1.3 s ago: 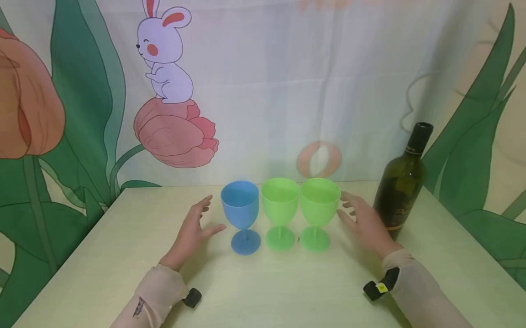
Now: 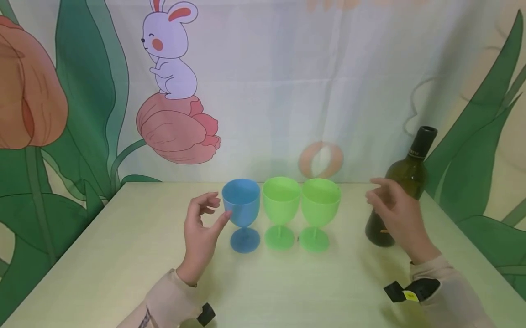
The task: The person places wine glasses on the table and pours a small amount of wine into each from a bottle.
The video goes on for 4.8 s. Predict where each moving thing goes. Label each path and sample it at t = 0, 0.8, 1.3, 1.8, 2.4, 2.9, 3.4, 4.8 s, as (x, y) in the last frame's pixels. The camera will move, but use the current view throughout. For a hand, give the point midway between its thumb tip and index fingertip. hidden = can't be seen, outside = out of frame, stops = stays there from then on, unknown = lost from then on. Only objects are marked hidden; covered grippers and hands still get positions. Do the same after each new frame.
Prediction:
left hand: (227, 199) (263, 225) (285, 231) (304, 235) (309, 225) (312, 218) (313, 215) (316, 213)
right hand: (360, 185) (395, 188) (410, 192) (408, 184) (399, 185) (397, 186) (395, 184) (389, 182)

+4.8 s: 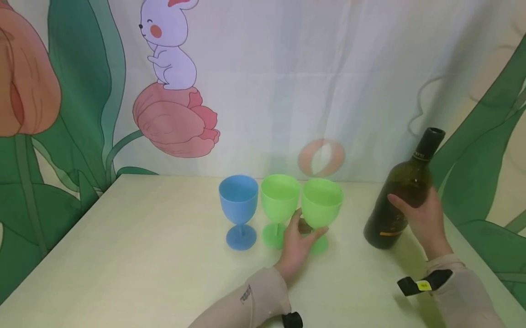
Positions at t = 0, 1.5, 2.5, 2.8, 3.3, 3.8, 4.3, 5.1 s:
dark green wine bottle: (400, 196) (402, 202) (400, 206) (403, 207) (414, 209) (418, 206) stops
right hand: (391, 183) (381, 188) (373, 202) (379, 202) (386, 203) (388, 201) stops

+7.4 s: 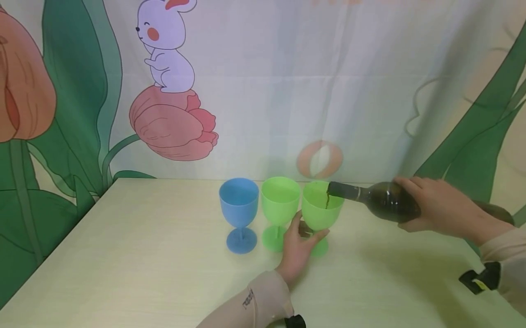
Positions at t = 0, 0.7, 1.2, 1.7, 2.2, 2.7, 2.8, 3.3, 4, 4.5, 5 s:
dark green wine bottle: (415, 207) (406, 213) (405, 216) (406, 219) (407, 223) (409, 227) (410, 228) (411, 229) (398, 227) stops
right hand: (387, 201) (380, 205) (378, 208) (379, 209) (381, 213) (382, 216) (383, 217) (384, 218) (372, 214) stops

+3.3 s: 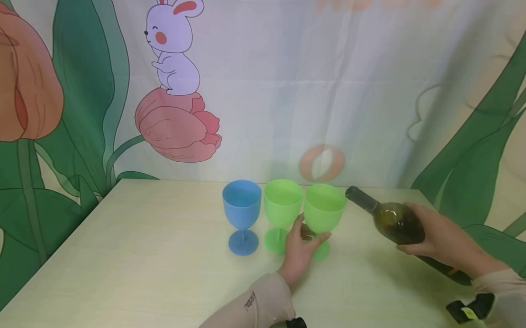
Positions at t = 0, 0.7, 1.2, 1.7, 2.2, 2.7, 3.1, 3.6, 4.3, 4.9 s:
dark green wine bottle: (413, 233) (400, 230) (402, 231) (401, 230) (396, 228) (394, 231) (397, 228) (402, 222) (401, 219) (401, 216)
left hand: (317, 216) (317, 217) (317, 216) (317, 216) (317, 216) (317, 216) (317, 215) (317, 215) (312, 223) (295, 234)
right hand: (386, 221) (375, 218) (376, 219) (376, 215) (373, 213) (370, 217) (374, 215) (379, 207) (390, 200) (390, 200)

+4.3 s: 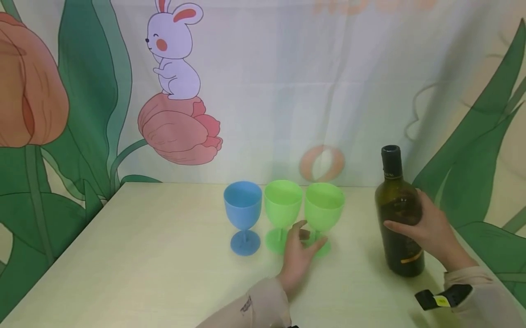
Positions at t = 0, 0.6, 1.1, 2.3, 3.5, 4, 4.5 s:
dark green wine bottle: (400, 219) (401, 217) (406, 217) (415, 220) (403, 218) (390, 217) (386, 220)
left hand: (312, 224) (296, 234) (283, 231) (280, 213) stops
right hand: (389, 200) (389, 200) (395, 200) (404, 206) (387, 201) (368, 203) (358, 207)

